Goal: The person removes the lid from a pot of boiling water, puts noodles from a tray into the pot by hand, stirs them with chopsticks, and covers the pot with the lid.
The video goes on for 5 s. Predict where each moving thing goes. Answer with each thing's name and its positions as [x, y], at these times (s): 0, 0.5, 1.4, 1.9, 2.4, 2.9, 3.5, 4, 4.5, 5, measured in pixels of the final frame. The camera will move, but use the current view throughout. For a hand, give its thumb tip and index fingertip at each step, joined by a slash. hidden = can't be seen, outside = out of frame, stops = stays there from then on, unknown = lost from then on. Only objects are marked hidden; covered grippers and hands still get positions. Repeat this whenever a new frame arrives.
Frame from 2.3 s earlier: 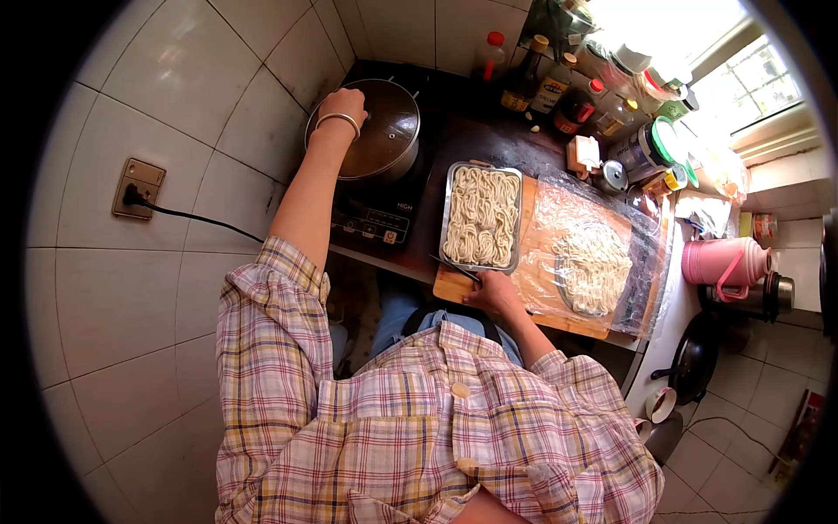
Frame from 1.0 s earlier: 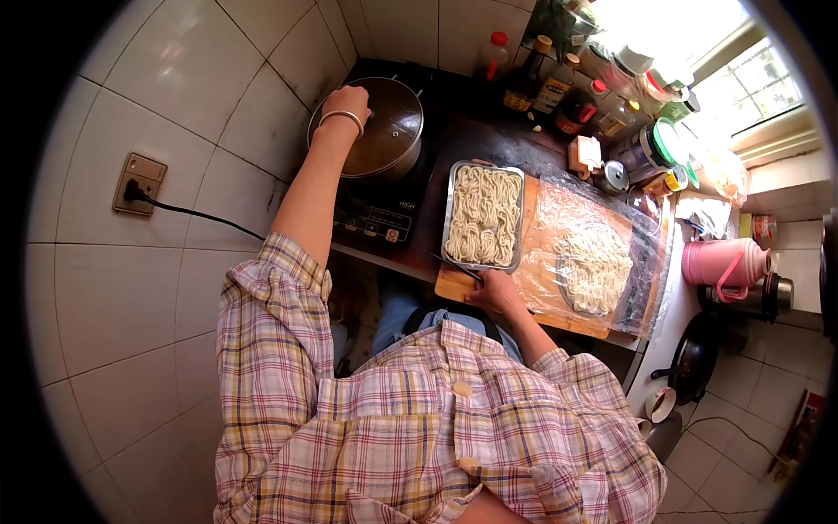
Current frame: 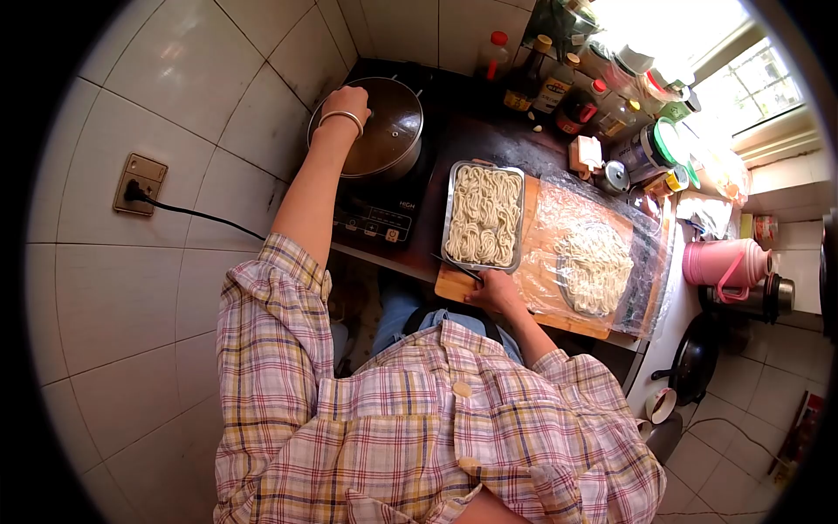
metal tray of noodles: [484, 216] [484, 216] [484, 216] [484, 216] [484, 216] [484, 216] [484, 216] [483, 217] [472, 225] [458, 236]
pair of black chopsticks: [462, 270] [462, 269] [462, 269] [462, 270] [463, 270] [462, 270] [523, 220] [524, 234] [523, 236] [536, 228]
left hand: [363, 113]/[357, 103] [363, 113]/[358, 103] [365, 113]/[358, 101] [368, 105]/[354, 94] [370, 106]/[351, 95] [372, 108]/[347, 100] [434, 235]/[429, 227] [437, 219]/[445, 220] [433, 217]/[442, 228] [411, 248]/[430, 242]
right hand: [470, 299]/[487, 291] [471, 300]/[485, 292] [471, 300]/[485, 292] [471, 298]/[487, 291] [471, 299]/[487, 292] [471, 300]/[488, 292] [522, 239]/[520, 228] [520, 241]/[518, 234] [512, 244]/[506, 246] [513, 236]/[507, 237]

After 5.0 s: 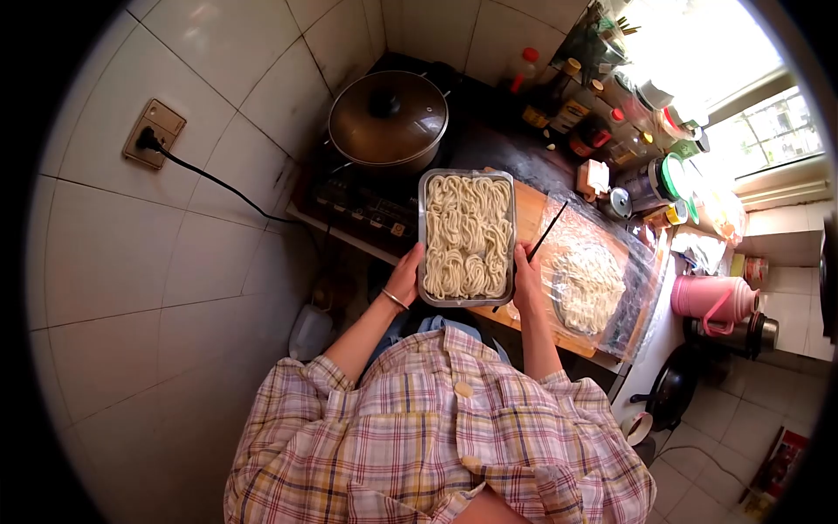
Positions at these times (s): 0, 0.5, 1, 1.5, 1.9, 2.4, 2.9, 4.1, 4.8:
metal tray of noodles: [467, 237] [370, 234] [305, 229] [292, 224] [291, 221] [290, 216] [294, 209] [297, 201] hidden
pair of black chopsticks: [541, 240] [458, 221] [424, 91] [449, 114] [448, 109] [458, 100] [454, 91] [456, 84] [463, 98]
left hand: [418, 243]/[436, 240] [317, 238]/[350, 223] [256, 243]/[290, 222] [250, 237]/[284, 216] unknown
right hand: [518, 245]/[512, 246] [442, 215]/[436, 212] [419, 117]/[430, 109] [367, 111]/[380, 86] [369, 110]/[383, 88] [369, 111]/[380, 82] [367, 106]/[383, 83] [369, 101]/[384, 78] [366, 102]/[381, 76]

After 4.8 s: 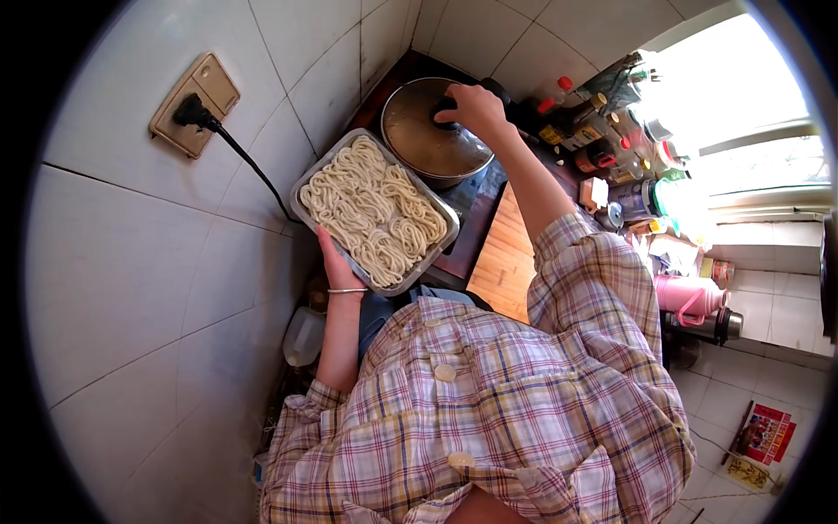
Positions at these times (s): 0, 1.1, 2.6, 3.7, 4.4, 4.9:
glass pot lid with black knob: [436, 127] [434, 126] [430, 104] [397, 131] [436, 112] [507, 179]
pair of black chopsticks: [529, 136] [525, 132] [456, 57] [417, 76] [483, 59] [553, 156]
right hand: [438, 121]/[451, 97] [438, 118]/[451, 93] [466, 76]/[485, 85] [443, 87]/[468, 83] [498, 74]/[513, 77] [546, 158]/[562, 175]

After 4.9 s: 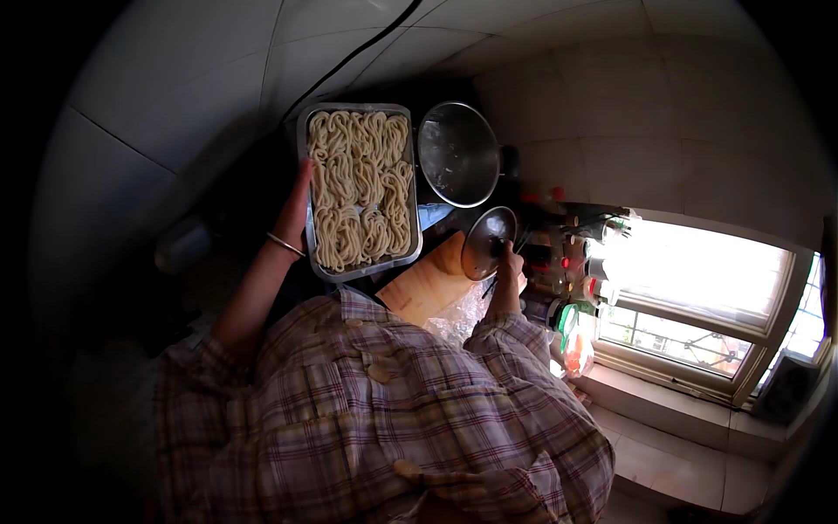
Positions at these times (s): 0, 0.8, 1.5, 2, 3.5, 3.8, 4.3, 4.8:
glass pot lid with black knob: [488, 242] [474, 257] stops
pair of black chopsticks: [520, 242] [419, 263] [422, 278] [425, 292] stops
bundle of raw noodles: hidden [396, 185] [397, 190] [435, 173] hidden hidden hidden hidden
bundle of raw noodles: hidden [398, 230] [398, 230] [398, 230] [397, 226] [461, 207] [474, 175] hidden
right hand: [508, 238]/[508, 258] [418, 276]/[423, 275] [389, 207]/[409, 198] [457, 167]/[456, 164] [408, 241]/[420, 225] [471, 211]/[473, 200] [492, 171]/[491, 157] [481, 165]/[488, 157]

